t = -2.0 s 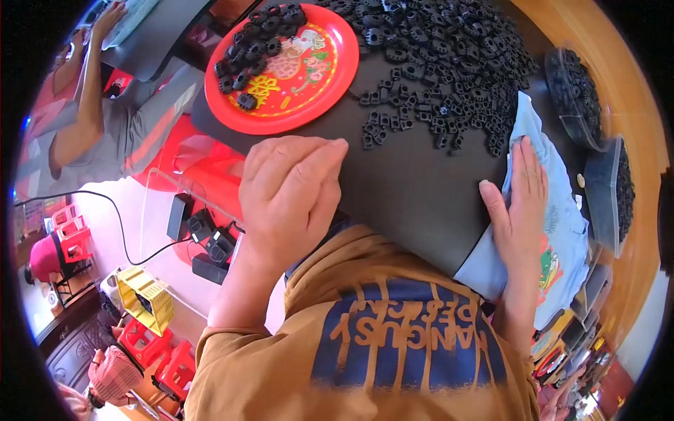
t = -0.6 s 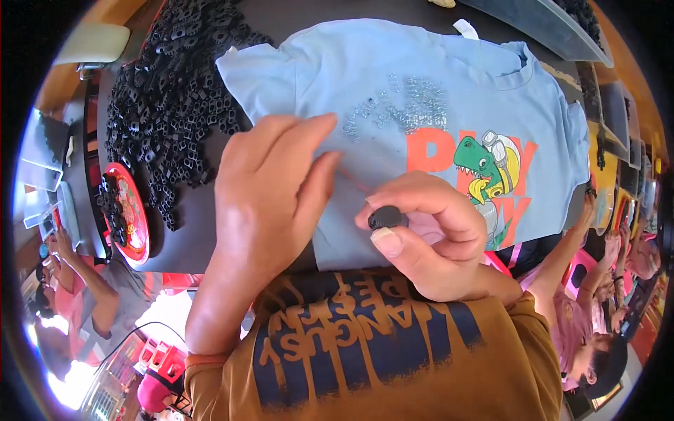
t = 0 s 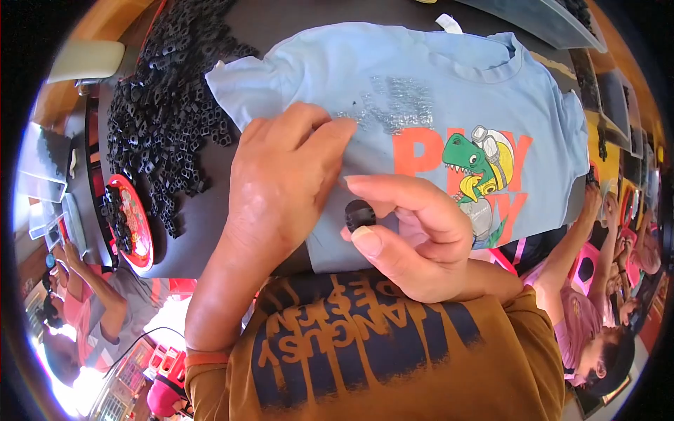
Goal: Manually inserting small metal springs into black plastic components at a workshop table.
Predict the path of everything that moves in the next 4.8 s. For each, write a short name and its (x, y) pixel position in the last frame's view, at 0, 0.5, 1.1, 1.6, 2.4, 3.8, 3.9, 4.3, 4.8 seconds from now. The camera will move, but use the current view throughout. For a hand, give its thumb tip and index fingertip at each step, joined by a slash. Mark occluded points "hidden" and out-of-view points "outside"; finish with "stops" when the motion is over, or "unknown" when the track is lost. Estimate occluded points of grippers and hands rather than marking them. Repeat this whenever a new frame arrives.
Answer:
black plastic cord-lock housing: (360, 215) (352, 202) (360, 212) (377, 194) (373, 184) (376, 211) (375, 207) (361, 224) (333, 240)
small metal spring: hidden hidden (322, 147) (331, 159) (352, 190) (331, 229) (318, 228) (307, 250) (315, 250)
left hand: (330, 155)/(344, 124) (320, 159)/(331, 132) (310, 152)/(314, 149) (315, 171)/(324, 134) (332, 189)/(325, 159) (325, 240)/(327, 227) (309, 238)/(311, 225) (285, 258)/(285, 246) (280, 273)/(281, 253)
right hand: (360, 238)/(354, 189) (364, 238)/(352, 185) (355, 237)/(341, 205) (362, 222)/(353, 188) (355, 217)/(351, 181) (350, 251)/(335, 213) (346, 247)/(334, 212) (329, 258)/(311, 238) (321, 261)/(303, 242)

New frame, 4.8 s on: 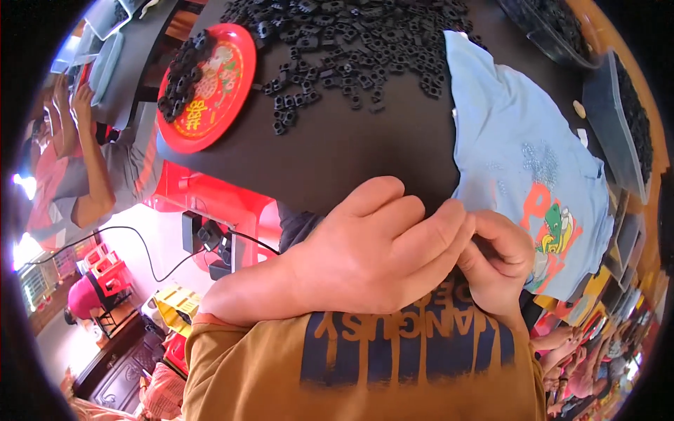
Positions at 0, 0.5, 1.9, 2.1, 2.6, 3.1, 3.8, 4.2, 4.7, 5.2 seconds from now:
black plastic cord-lock housing: (478, 236) (465, 236) (476, 214) (480, 213) (479, 200) (472, 218) (433, 191) (443, 205) (470, 216) hidden
small metal spring: (479, 234) (465, 236) (475, 213) (479, 212) (476, 199) hidden hidden hidden hidden hidden
black plastic plunger: hidden hidden (466, 210) (462, 208) (459, 192) (462, 206) (435, 179) (445, 197) hidden hidden
left hand: (416, 239)/(454, 222) (323, 138)/(327, 116) (451, 219)/(475, 199) (448, 220)/(466, 196) (443, 190)/(467, 171) (446, 207)/(469, 181) (398, 170)/(405, 153) (405, 194)/(427, 169) (442, 235)/(481, 199) (482, 180)/(497, 147)
right hand: (450, 245)/(456, 221) (455, 244)/(452, 220) (468, 234)/(472, 203) (472, 234)/(476, 202) (473, 224)/(472, 186) (466, 227)/(468, 207) (453, 231)/(471, 216) (455, 244)/(469, 234) (475, 231)/(475, 214) (500, 238)/(492, 215)

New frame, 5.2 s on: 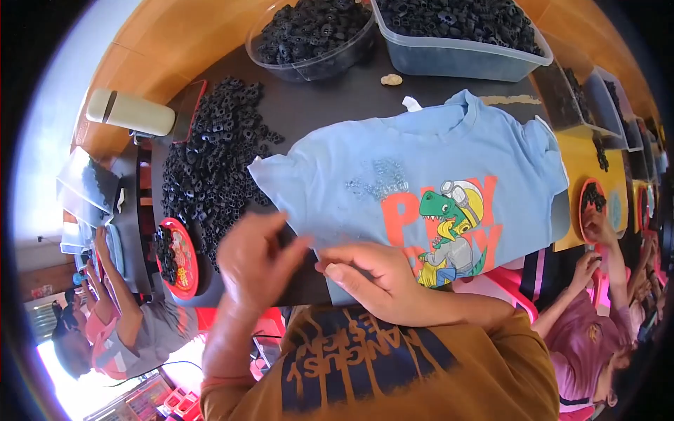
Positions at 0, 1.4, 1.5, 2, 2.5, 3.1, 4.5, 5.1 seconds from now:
black plastic cord-lock housing: hidden hidden hidden hidden (225, 258) (346, 269) (342, 273) (338, 276)
small metal spring: (333, 214) (333, 214) (333, 214) (333, 214) (333, 214) hidden (330, 277) (331, 279)
left hand: (307, 238)/(284, 219) (175, 276)/(170, 271) (171, 274)/(167, 269) (170, 257)/(168, 254) (219, 268)/(217, 255) (322, 247)/(319, 236) (321, 288)/(317, 278) (322, 287)/(319, 279)
right hand: (335, 270)/(325, 257) (348, 270)/(344, 256) (349, 268)/(347, 255) (351, 270)/(343, 259) (332, 284)/(316, 265) (348, 286)/(336, 259) (348, 279)/(330, 267) (342, 289)/(328, 274)

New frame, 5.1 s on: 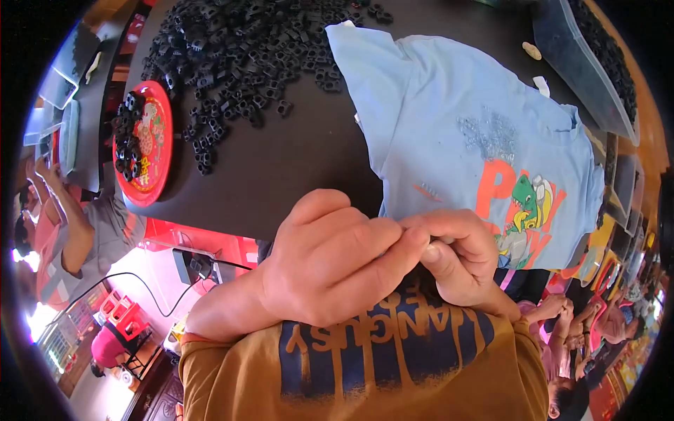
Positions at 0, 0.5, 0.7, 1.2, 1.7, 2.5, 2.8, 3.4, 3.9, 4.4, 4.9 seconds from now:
black plastic cord-lock housing: (435, 237) (435, 241) (439, 240) (433, 250) (438, 254) (426, 259) (434, 256) (442, 241) (429, 238) (429, 235) (421, 225)
small metal spring: (432, 240) (433, 243) (437, 241) (430, 250) (420, 253) (417, 257) (424, 252) (441, 241) (428, 239) (428, 235) (424, 225)
black plastic plunger: hidden hidden hidden hidden hidden hidden hidden hidden hidden (329, 118) (401, 219)
left hand: (387, 239)/(416, 238) (317, 101)/(327, 82) (324, 101)/(328, 83) (397, 256)/(416, 219) (388, 263)/(400, 239) (390, 260)/(403, 241) (393, 254)/(414, 246) (288, 143)/(301, 117) (321, 112)/(330, 91) (319, 127)/(327, 107) (385, 208)/(390, 194)
right hand: (423, 253)/(412, 228) (444, 260)/(425, 230) (436, 258)/(424, 229) (427, 266)/(430, 234) (421, 266)/(425, 236) (416, 268)/(420, 240) (415, 266)/(420, 241) (428, 258)/(430, 234) (420, 257)/(423, 228) (423, 256)/(423, 225) (420, 244)/(421, 215)

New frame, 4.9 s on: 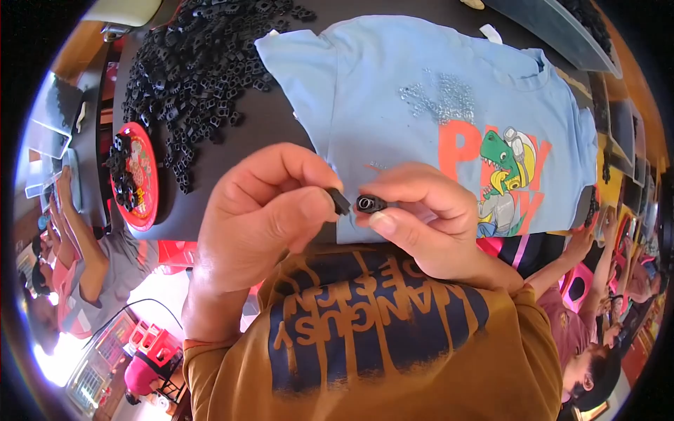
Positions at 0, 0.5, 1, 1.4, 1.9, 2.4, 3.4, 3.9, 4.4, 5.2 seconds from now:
black plastic cord-lock housing: (371, 204) (367, 208) (362, 211) (367, 210) (366, 221) (362, 223) (372, 209) (376, 197) (363, 147) hidden
black plastic plunger: (338, 201) (348, 198) (349, 202) (350, 210) (351, 220) (348, 220) hidden hidden hidden hidden
left hand: (316, 193)/(326, 180) (333, 201)/(338, 186) (336, 207)/(335, 196) (349, 219)/(350, 192) (337, 232)/(344, 198) (328, 227)/(331, 212) (362, 219)/(359, 191) (364, 209)/(365, 177) (361, 159)/(358, 108) (214, 140)/(212, 123)
right hand: (375, 224)/(366, 194) (370, 225)/(363, 201) (364, 224)/(359, 203) (373, 221)/(364, 202) (371, 227)/(363, 213) (368, 233)/(359, 213) (375, 220)/(368, 208) (382, 211)/(372, 195) (391, 208)/(371, 191) (379, 281)/(379, 277)

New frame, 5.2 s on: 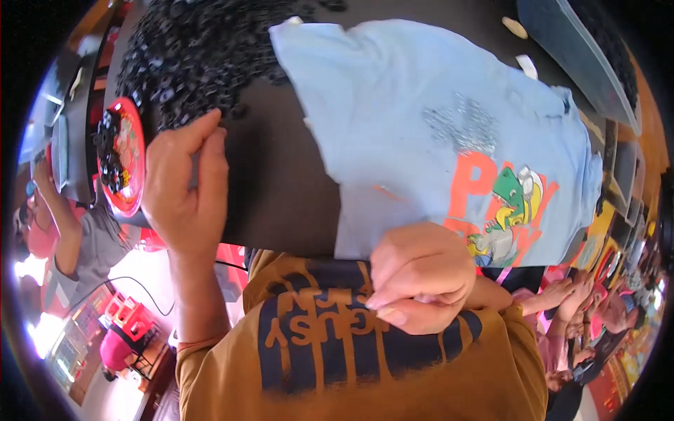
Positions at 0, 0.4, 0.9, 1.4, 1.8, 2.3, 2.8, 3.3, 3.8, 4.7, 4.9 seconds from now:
small black plastic piece: hidden (245, 111) (245, 111) (238, 165) (220, 138) stops
black plastic cord-lock housing: hidden hidden hidden hidden hidden hidden (128, 147) (126, 154) (405, 288) (452, 226) (449, 234)
small metal spring: (390, 191) (390, 191) (390, 191) (390, 191) (390, 191) (390, 191) (390, 191) (390, 191) (390, 191) (409, 235) (416, 231)
left hand: (215, 135)/(215, 116) (220, 141)/(214, 125) (230, 128)/(224, 114) (205, 177)/(238, 146) (118, 168)/(126, 160) (116, 169)/(112, 157) (124, 160)/(118, 144) (130, 171)/(127, 161) (348, 261)/(359, 257) (381, 229)/(394, 226) (391, 232)/(402, 227)
right hand: (380, 310)/(381, 306) (379, 283)/(372, 279) (380, 277)/(374, 270) (392, 267)/(381, 266) (401, 259)/(390, 256) (397, 253)/(387, 250) (398, 255)/(387, 254) (393, 258)/(382, 248) (383, 297)/(389, 268) (427, 245)/(436, 209) (427, 247)/(436, 216)

